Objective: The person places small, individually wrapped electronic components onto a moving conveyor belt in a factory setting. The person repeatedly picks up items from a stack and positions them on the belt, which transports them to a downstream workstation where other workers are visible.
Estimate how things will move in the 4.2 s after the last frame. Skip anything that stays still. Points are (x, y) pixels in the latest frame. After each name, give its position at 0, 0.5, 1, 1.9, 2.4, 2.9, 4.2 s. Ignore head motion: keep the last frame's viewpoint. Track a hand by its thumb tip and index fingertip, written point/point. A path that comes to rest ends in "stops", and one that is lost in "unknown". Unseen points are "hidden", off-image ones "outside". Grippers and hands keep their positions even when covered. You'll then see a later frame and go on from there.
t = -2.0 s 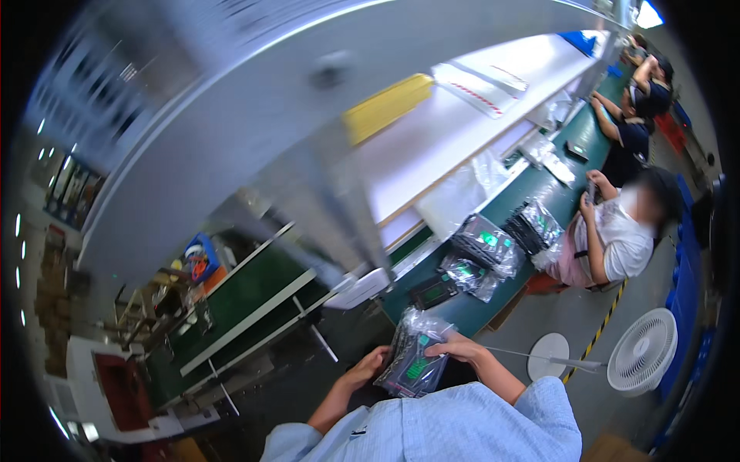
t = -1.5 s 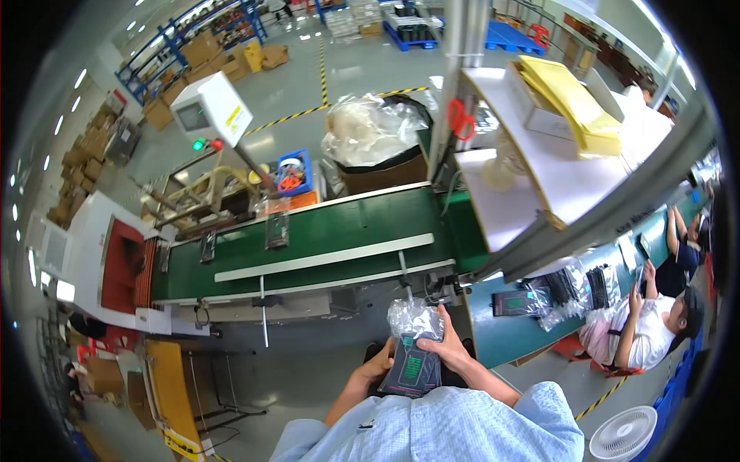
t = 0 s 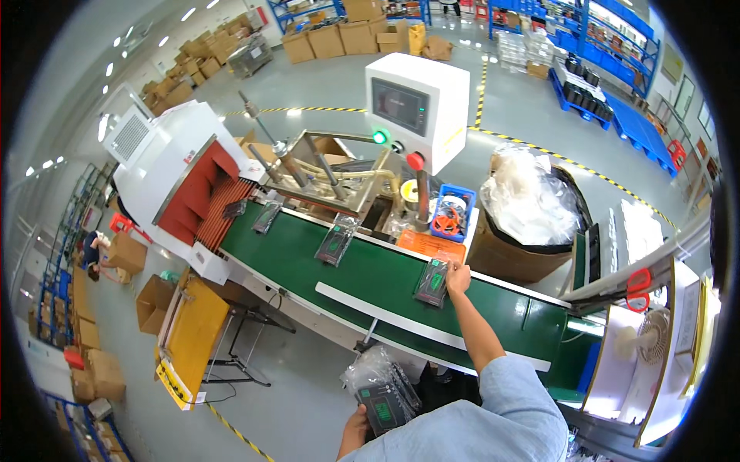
stack of bagged black components: (383, 395) (367, 372) (380, 364) (373, 365) (348, 380) (356, 358) (379, 363)
bagged black component: (432, 281) (415, 274) (415, 274) (415, 274) (386, 259) (259, 211) (259, 211)
bagged black component: hidden hidden (424, 321) (524, 301) (325, 239) stops
left hand: (357, 407)/(377, 395) (352, 381)/(374, 373) (361, 365)/(378, 360) (347, 370)/(366, 359) (321, 389)/(338, 378) (331, 364)/(351, 356) (353, 374)/(375, 366)
right hand: (449, 262)/(453, 264) (380, 346)/(382, 343) (464, 303)/(462, 312) (526, 279)/(532, 281) (394, 226)/(402, 222) (408, 309)/(407, 312) (403, 336)/(406, 341)

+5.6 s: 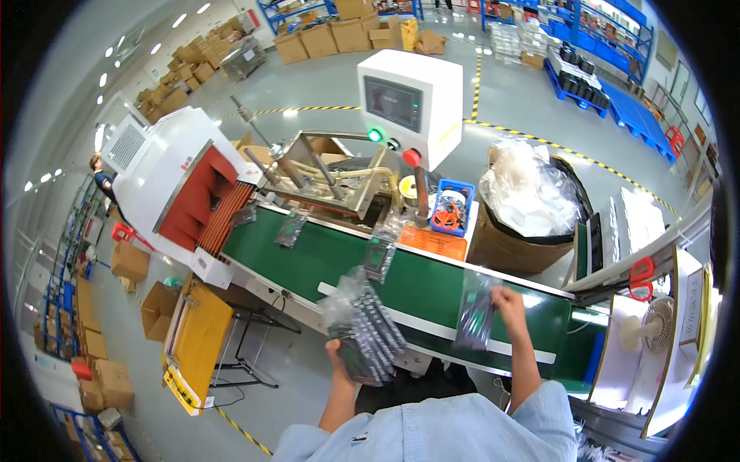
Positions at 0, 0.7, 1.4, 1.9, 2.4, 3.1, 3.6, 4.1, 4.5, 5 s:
stack of bagged black components: (363, 331) (361, 358) (378, 354) (386, 342) (398, 334) (403, 355) (396, 358) (387, 338) (393, 349) (368, 361)
bagged black component: (475, 312) (431, 273) (332, 241) stops
bagged black component: hidden hidden hidden (432, 355) (529, 312) (496, 289) (463, 277) stops
bagged black component: hidden hidden hidden hidden hidden hidden (446, 359) (517, 322) (525, 300) (515, 301)
left hand: (336, 340)/(357, 325) (332, 362)/(348, 350) (357, 361)/(374, 354) (368, 343)/(387, 336) (373, 334)/(394, 321) (375, 361)/(393, 348) (384, 362)/(398, 351) (367, 338)/(394, 316) (370, 345)/(397, 328) (341, 358)/(365, 345)
right hand: (494, 293)/(489, 299) (448, 255)/(456, 259) (404, 322)/(401, 320) (430, 327)/(433, 331) (536, 295)/(533, 297) (493, 272)/(495, 276) (433, 331)/(432, 332) (521, 297)/(517, 304) (533, 282)/(532, 287) (493, 272)/(497, 273)

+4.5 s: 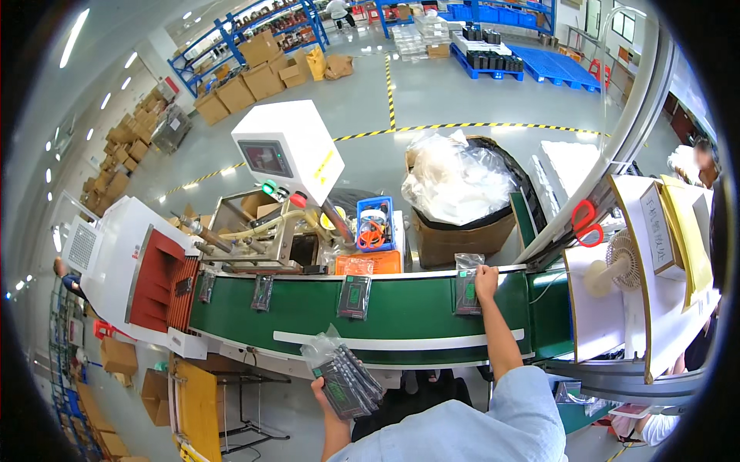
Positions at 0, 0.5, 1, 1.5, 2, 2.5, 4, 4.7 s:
stack of bagged black components: (343, 375) (331, 391) (320, 404) (337, 392) (314, 371) (348, 381) (348, 387) (319, 365)
bagged black component: (354, 295) (354, 295) (321, 308) (263, 310) stops
bagged black component: (467, 289) (449, 295) stops
bagged black component: hidden hidden hidden (330, 398) (472, 311) (471, 287) (410, 314) (410, 314)
bagged black component: hidden hidden hidden hidden hidden hidden (361, 365) (444, 331)
left hand: (318, 377)/(342, 356) (305, 395)/(326, 377) (298, 411)/(313, 397) (321, 392)/(340, 383) (292, 371)/(313, 351) (322, 383)/(348, 362) (343, 386)/(350, 373) (305, 365)/(316, 348)
right hand: (478, 267)/(480, 270) (430, 272)/(435, 272) (358, 291)/(367, 289) (354, 367)/(354, 366) (484, 287)/(483, 290) (479, 266)/(482, 267) (371, 354)/(368, 352) (454, 299)/(453, 301)

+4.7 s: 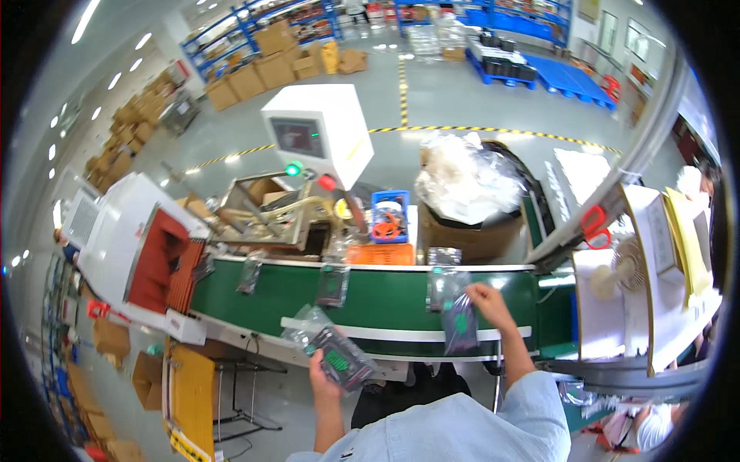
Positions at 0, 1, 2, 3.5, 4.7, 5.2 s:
stack of bagged black components: (333, 351) (311, 387) (205, 304) (240, 340) hidden hidden
bagged black component: (249, 275) (249, 275) (216, 264) (183, 268) stops
bagged black component: (459, 323) (484, 283) (360, 289) stops
bagged black component: hidden hidden hidden (233, 396) (478, 288) (479, 283)
left hand: (319, 351)/(330, 333) (294, 387)/(309, 374) (201, 303)/(209, 300) (233, 339)/(251, 330) (374, 358)/(388, 354) (365, 365)/(375, 360)
right hand: (469, 293)/(467, 295) (492, 259)/(502, 257) (230, 248)/(231, 242) (349, 371)/(351, 370) (493, 272)/(503, 271) (490, 260)/(492, 265)

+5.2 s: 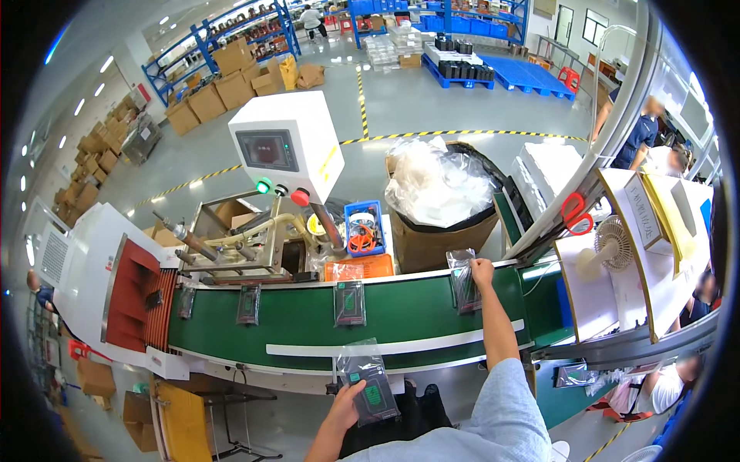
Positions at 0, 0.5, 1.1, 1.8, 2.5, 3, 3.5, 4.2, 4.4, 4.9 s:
bagged black component: (465, 284) (459, 283) (190, 306) stops
bagged black component: (369, 387) (367, 382) (365, 377) (483, 296) (469, 287) (444, 302) stops
right hand: (469, 260)/(471, 264) (466, 260)/(470, 264) (381, 356)/(379, 359) (494, 270)/(493, 275) (473, 265)/(479, 266) (329, 261)/(324, 253) (241, 246)/(230, 231) (550, 395)/(556, 394) (567, 375)/(566, 381) (578, 379)/(573, 378)

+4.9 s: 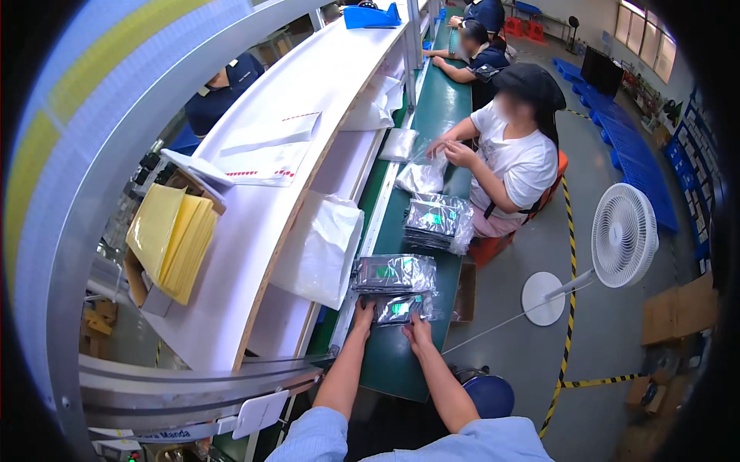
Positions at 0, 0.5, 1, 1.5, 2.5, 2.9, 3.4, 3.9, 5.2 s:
stack of bagged black components: (395, 308) (407, 319) (422, 347) (366, 425) outside outside outside outside outside
bagged black component: hidden hidden hidden hidden hidden hidden outside (235, 452) outside
left hand: (373, 301)/(362, 298) (393, 315)/(380, 313) (423, 363)/(411, 358) (361, 433)/(370, 422) outside outside outside outside outside
right hand: (411, 313)/(409, 315) (416, 309)/(428, 309) (426, 348)/(435, 343) (390, 411)/(391, 402) outside outside outside (219, 441)/(222, 437) (218, 452)/(223, 451)

